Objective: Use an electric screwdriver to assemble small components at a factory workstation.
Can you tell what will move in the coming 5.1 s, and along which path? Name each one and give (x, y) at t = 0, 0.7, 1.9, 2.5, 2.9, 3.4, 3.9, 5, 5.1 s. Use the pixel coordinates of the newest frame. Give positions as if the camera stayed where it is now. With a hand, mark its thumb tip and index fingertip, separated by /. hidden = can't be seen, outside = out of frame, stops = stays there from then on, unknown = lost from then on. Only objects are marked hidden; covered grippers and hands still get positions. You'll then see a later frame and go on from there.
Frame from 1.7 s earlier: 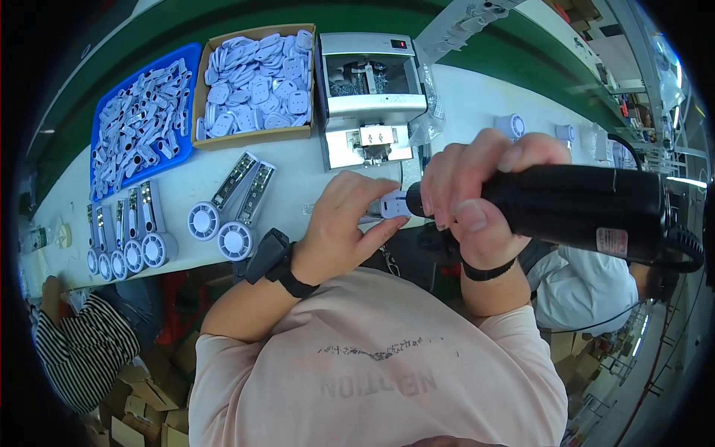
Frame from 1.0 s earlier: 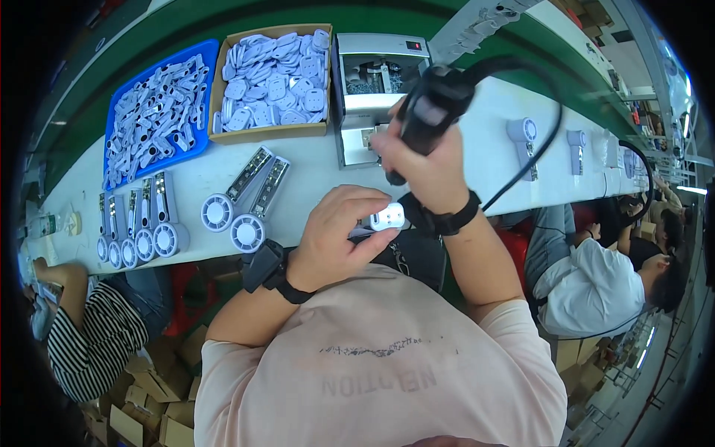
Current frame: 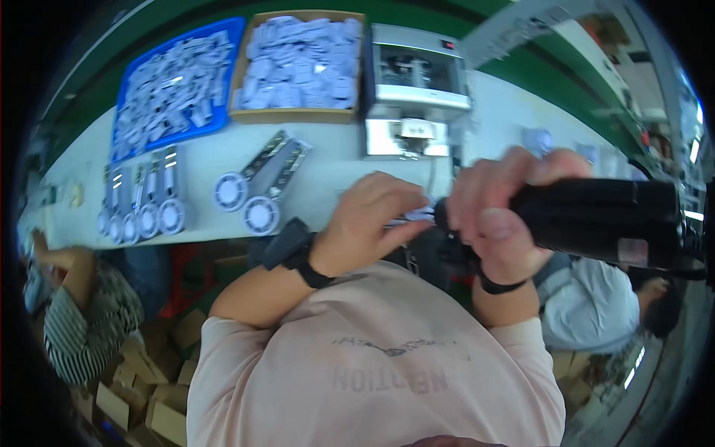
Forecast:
black electric screwdriver: (564, 219) (570, 201) (569, 200) (448, 181) (471, 192) (488, 203) (550, 144) (574, 202) (573, 203)
lavender handheld fan body: (404, 217) (350, 176) (312, 196) stops
lavender handheld fan body: (538, 143) (538, 143) (514, 187) (393, 190) (432, 203) (449, 203) (392, 209) (400, 209) (401, 209)
small lavender end cap: hidden hidden hidden (421, 185) (438, 202) (454, 203) (412, 206) (417, 202) (418, 203)
left hand: (424, 227)/(423, 204) (339, 189)/(347, 168) (298, 74)/(300, 60) (426, 197)/(430, 161) (439, 216)/(439, 185) (447, 216)/(452, 188) (415, 228)/(423, 202) (421, 216)/(423, 190) (421, 215)/(423, 189)
right hand: (478, 219)/(535, 161) (536, 198)/(552, 183) (535, 199)/(555, 182) (425, 207)/(443, 165) (438, 211)/(455, 179) (453, 220)/(462, 193) (480, 140)/(509, 109) (493, 190)/(534, 138) (488, 190)/(530, 139)

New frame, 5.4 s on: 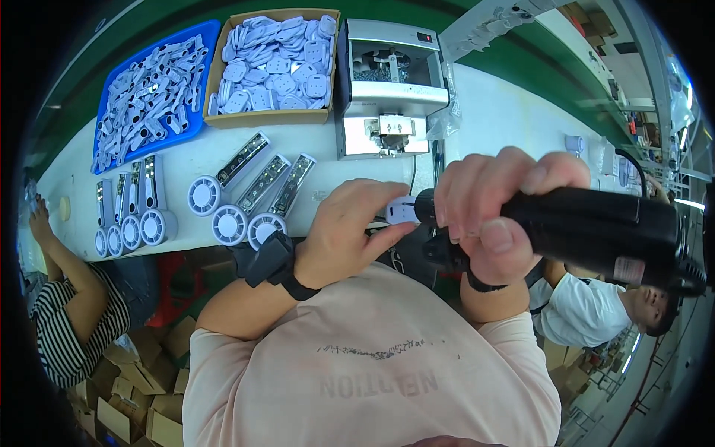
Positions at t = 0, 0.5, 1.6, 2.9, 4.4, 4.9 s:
black electric screwdriver: (559, 229) (468, 104) (532, 169) (592, 163) (454, 187) (480, 177)
lavender handheld fan body: (385, 218) (374, 214) (357, 209) (307, 210) (312, 194) (312, 194)
lavender handheld fan body: (575, 146) (575, 146) (575, 146) (571, 148) (421, 205) (386, 199)
small lavender end cap: (402, 210) (390, 206) (362, 207) hidden hidden hidden
small lavender end cap: hidden hidden hidden hidden (430, 201) (369, 185)
left hand: (406, 228)/(404, 198) (399, 226)/(393, 191) (393, 212)/(387, 183) (317, 166)/(310, 144) (417, 216)/(431, 192) (364, 206)/(381, 187)
right hand: (485, 225)/(534, 163) (400, 123)/(420, 96) (445, 200)/(480, 151) (577, 163)/(584, 168) (427, 218)/(438, 177) (455, 196)/(469, 166)

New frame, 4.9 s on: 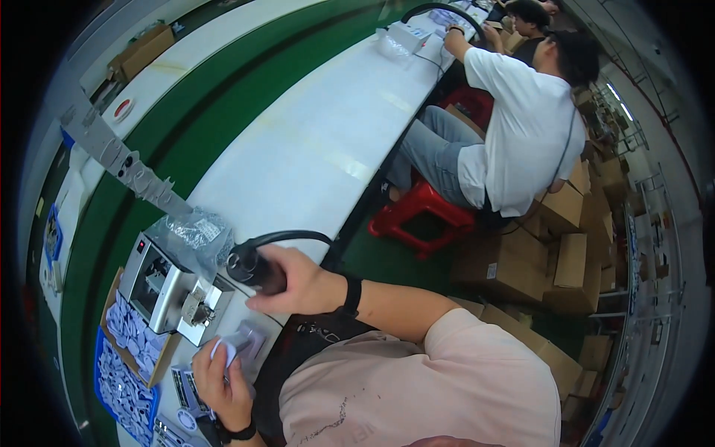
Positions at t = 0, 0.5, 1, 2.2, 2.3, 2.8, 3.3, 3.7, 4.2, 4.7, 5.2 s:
black electric screwdriver: (257, 269) (294, 218) (181, 271) (168, 364) (173, 367) (157, 345) (199, 287) (187, 389) (198, 379) (285, 194) (266, 233)
lavender handheld fan body: (240, 346) (239, 367) (231, 375) (237, 374) (238, 373) (239, 372) (242, 371) (243, 364) (248, 355) (266, 322) (248, 342)
small lavender end cap: (223, 352) (252, 354) (244, 357) (245, 354) (245, 353) (245, 358) (246, 358) (244, 355) (247, 348) (272, 307) (264, 309)
left hand: (239, 362)/(228, 347) (268, 366)/(250, 354) (262, 361)/(241, 355) (259, 357)/(237, 344) (259, 356)/(238, 344) (264, 360)/(233, 351) (265, 358)/(232, 351) (260, 356)/(235, 348) (267, 355)/(250, 349) (271, 333)/(272, 307) (232, 355)/(222, 344)
right hand: (254, 309)/(242, 275) (265, 248)/(261, 221) (171, 321)/(154, 297) (177, 391)/(141, 349) (180, 394)/(146, 353) (174, 366)/(142, 319) (191, 317)/(173, 296) (204, 399)/(166, 352) (203, 399)/(172, 357) (264, 170)/(264, 171) (254, 223)/(258, 198)

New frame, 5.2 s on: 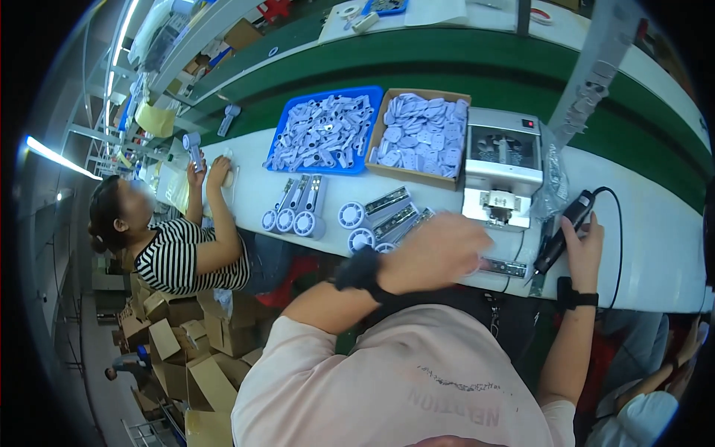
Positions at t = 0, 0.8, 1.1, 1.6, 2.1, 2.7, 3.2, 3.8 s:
long lavender handle cover: hidden (357, 155) (467, 314) (490, 265) (497, 267) (503, 269) (507, 264) (499, 269)
left hand: (469, 252)/(480, 240) (360, 171)/(366, 159) (448, 313)/(464, 307) (479, 275)/(489, 259) (482, 274)/(489, 264) (482, 281)/(488, 268) (489, 272)/(492, 264) (485, 276)/(490, 258)
right hand: (572, 220)/(588, 212) (526, 291)/(538, 264) (475, 325)/(476, 301) (495, 278)/(498, 266) (505, 279)/(508, 266) (513, 278)/(514, 268) (514, 270)/(517, 257) (503, 278)/(510, 267)

